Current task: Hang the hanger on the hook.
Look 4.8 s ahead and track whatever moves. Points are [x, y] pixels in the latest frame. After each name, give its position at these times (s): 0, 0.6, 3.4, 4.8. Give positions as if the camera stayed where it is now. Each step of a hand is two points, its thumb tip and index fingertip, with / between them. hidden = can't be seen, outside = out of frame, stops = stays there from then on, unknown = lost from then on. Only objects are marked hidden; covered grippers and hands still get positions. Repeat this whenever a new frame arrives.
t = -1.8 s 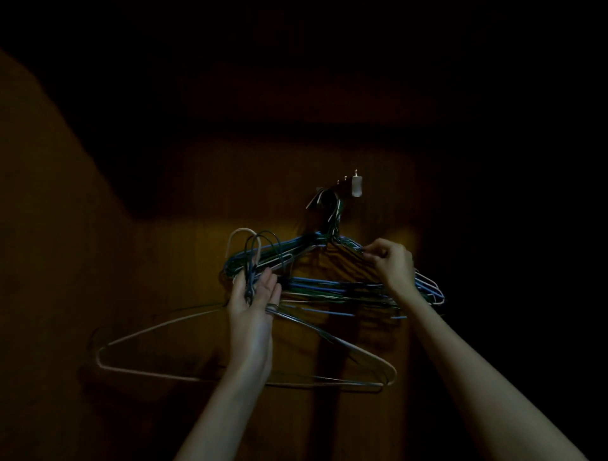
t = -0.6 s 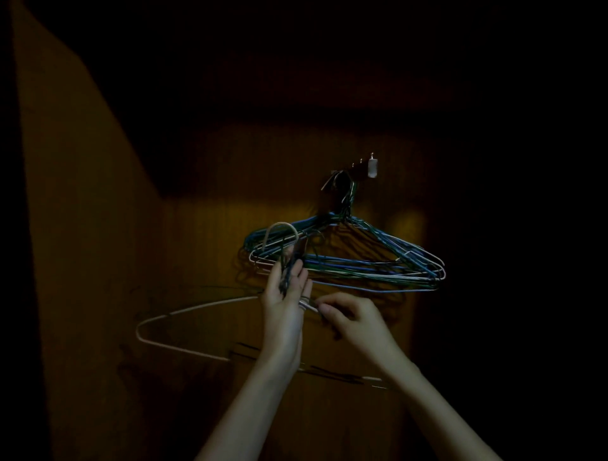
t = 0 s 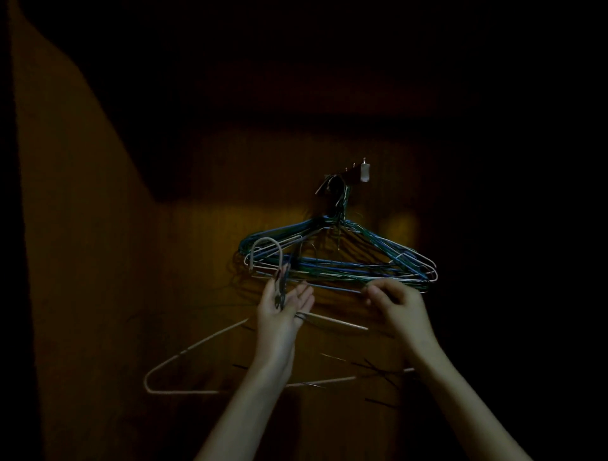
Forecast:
pale pink hanger: [275, 350] [288, 355] [294, 327] [293, 327]
dark green wire hanger: [299, 318] [303, 321] [368, 260] [339, 251]
dark blue wire hanger: [274, 340] [286, 344] [290, 318] [290, 320]
left hand: [297, 295]/[289, 267] [320, 304]/[312, 273] [310, 272]/[312, 249] [303, 269]/[306, 247]
right hand: [367, 286]/[360, 291] [349, 288]/[342, 280] [404, 245]/[402, 241] [362, 267]/[359, 259]

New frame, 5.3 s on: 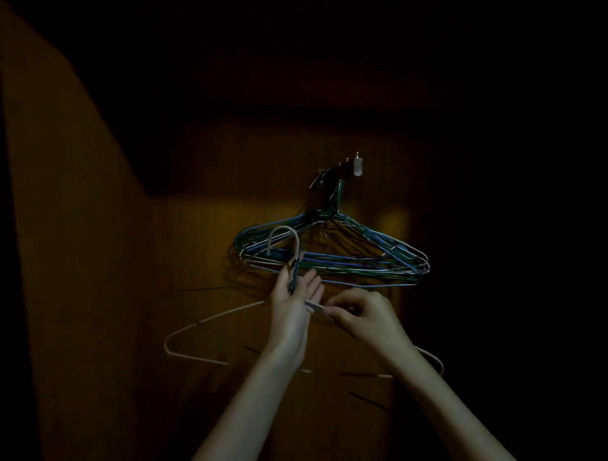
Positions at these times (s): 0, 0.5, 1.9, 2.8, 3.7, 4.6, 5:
pale pink hanger: [299, 337] [334, 318] [338, 245] [340, 241] [333, 244] stops
dark blue wire hanger: [288, 331] [291, 330] [287, 298] [270, 327] [234, 410] [328, 326] [357, 257]
left hand: [302, 278]/[299, 257] [305, 281]/[317, 262] [281, 248]/[282, 238] [284, 281]/[269, 262] [233, 375]/[234, 359] [307, 295]/[305, 290] [331, 227]/[327, 214]
right hand: [322, 307]/[321, 304] [359, 291]/[357, 289] [359, 222]/[359, 222] [353, 253]/[360, 226] [278, 368]/[278, 328] [380, 298]/[378, 292] [403, 234]/[402, 231]

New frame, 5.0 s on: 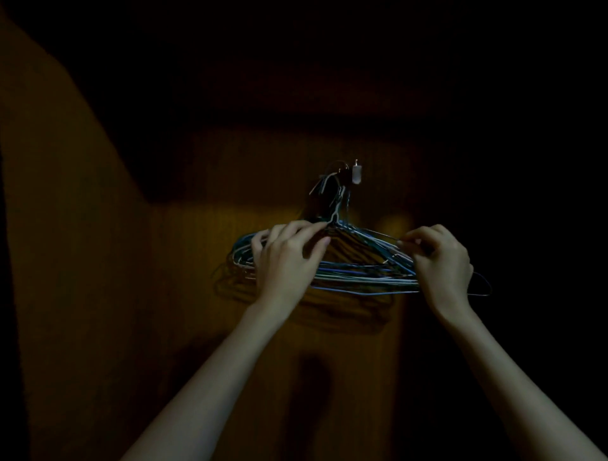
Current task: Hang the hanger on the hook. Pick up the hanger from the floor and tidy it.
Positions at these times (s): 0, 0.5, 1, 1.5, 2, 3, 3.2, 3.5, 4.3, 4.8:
dark blue wire hanger: [356, 266] [364, 257] [344, 248] [338, 251] [329, 253] hidden hidden hidden hidden hidden
left hand: [328, 236]/[325, 222] [339, 232]/[340, 220] [320, 231]/[321, 215] [315, 244]/[315, 230] [322, 264]/[331, 247] unknown
right hand: [404, 242]/[403, 239] [411, 239]/[410, 236] [395, 236]/[379, 223] [380, 240]/[372, 231] [386, 278]/[391, 244] unknown

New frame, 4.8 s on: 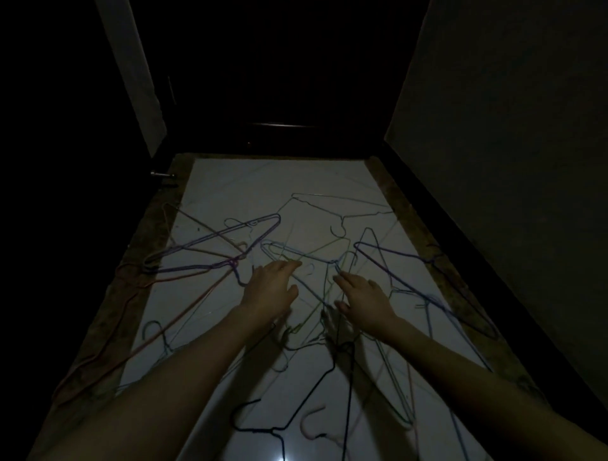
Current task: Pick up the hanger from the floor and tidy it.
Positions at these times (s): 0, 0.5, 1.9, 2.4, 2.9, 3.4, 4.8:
white hanger: [309, 314] [309, 314] [318, 315] [340, 321] [312, 314] [284, 334] [245, 322]
black hanger: [316, 418] [316, 418] [316, 418] [316, 418] [316, 418] [318, 444] [303, 328]
left hand: [295, 281]/[299, 255] [305, 334]/[304, 310] [300, 308]/[302, 293] [325, 295]/[331, 276] [320, 290]/[320, 275] [290, 308]/[291, 292] [250, 287]/[250, 272]
right hand: [335, 298]/[333, 270] [327, 348]/[328, 328] [329, 325]/[329, 323] [324, 279]/[327, 282] [328, 282]/[326, 284] [320, 398]/[318, 385] [316, 288]/[313, 289]

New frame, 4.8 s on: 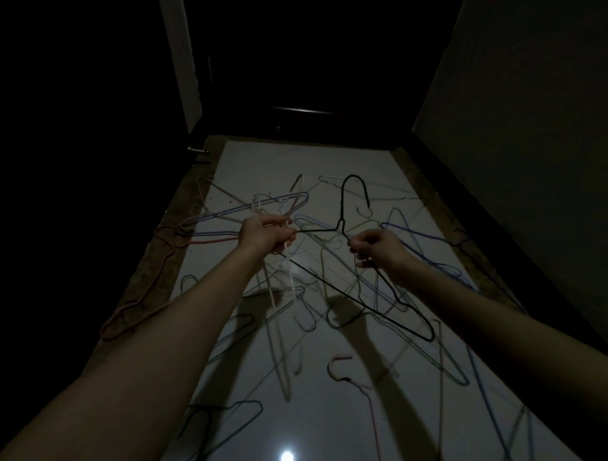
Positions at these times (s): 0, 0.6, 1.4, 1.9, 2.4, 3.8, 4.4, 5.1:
white hanger: [280, 276] [337, 294] [313, 302] [294, 295] [288, 288] [329, 296] [313, 298] [288, 285]
black hanger: [347, 266] [350, 289] [327, 301] [308, 294] [301, 290] [344, 289] [327, 291] [298, 282]
pink hanger: [407, 394] [407, 394] [408, 399] [361, 368] [381, 300] [343, 293] [326, 295] [299, 285]
green hanger: [399, 314] [399, 314] [399, 314] [399, 314] [399, 314] [396, 303] [386, 348] [354, 295]
left hand: [292, 235]/[290, 224] [335, 242]/[335, 225] [325, 260]/[326, 247] [311, 252]/[314, 240] [312, 243]/[315, 232] [338, 252]/[338, 239] [322, 256]/[321, 243] [296, 236]/[296, 220]
right hand: [353, 242]/[349, 245] [339, 253]/[336, 253] [389, 376]/[386, 374] [388, 328]/[382, 334] [374, 278]/[378, 279] [376, 328]/[375, 312] [351, 338]/[345, 323] [342, 294]/[347, 290]

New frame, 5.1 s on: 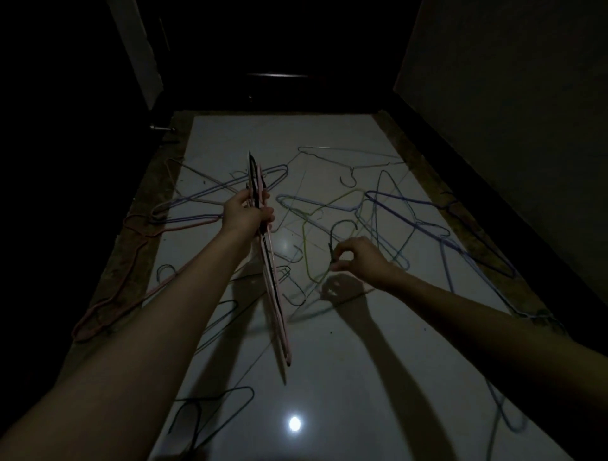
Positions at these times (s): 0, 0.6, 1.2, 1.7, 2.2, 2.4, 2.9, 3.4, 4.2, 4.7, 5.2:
white hanger: [268, 266] [288, 274] [308, 287] [378, 292] [448, 308] [452, 306] [441, 304] [397, 294] [411, 290] [383, 272] [397, 275]
black hanger: [271, 264] [291, 272] [313, 285] [380, 290] [451, 307] [456, 307] [444, 303] [401, 293] [415, 289] [388, 273] [400, 275]
pink hanger: [275, 266] [294, 274] [316, 288] [383, 295] [454, 311] [458, 311] [447, 307] [404, 296] [419, 292] [393, 275] [406, 276]
green hanger: [337, 271] [331, 274] [329, 279] [403, 288] [473, 304] [476, 302] [465, 298] [424, 289] [437, 285] [410, 268] [413, 262]
dark green thin hanger: hidden hidden hidden [522, 442] [537, 430] [535, 433] [538, 385] [466, 336] [488, 308] [480, 268] [467, 258]
left hand: [271, 212]/[270, 195] [295, 221]/[297, 205] [331, 235]/[333, 216] [392, 239]/[396, 220] [464, 263]/[464, 242] [466, 262]/[467, 243] [455, 257]/[457, 237] [409, 245]/[405, 224] [415, 236]/[415, 222] [386, 213]/[389, 196] [394, 220]/[393, 201]
right hand: [327, 270]/[332, 265] [336, 224]/[341, 226] [333, 223]/[329, 221] [449, 282]/[449, 278] [524, 351]/[526, 347] [517, 351]/[526, 346] [487, 313]/[484, 304] [472, 323]/[477, 317] [485, 290]/[481, 285] [464, 237]/[452, 232] [429, 227]/[425, 223]

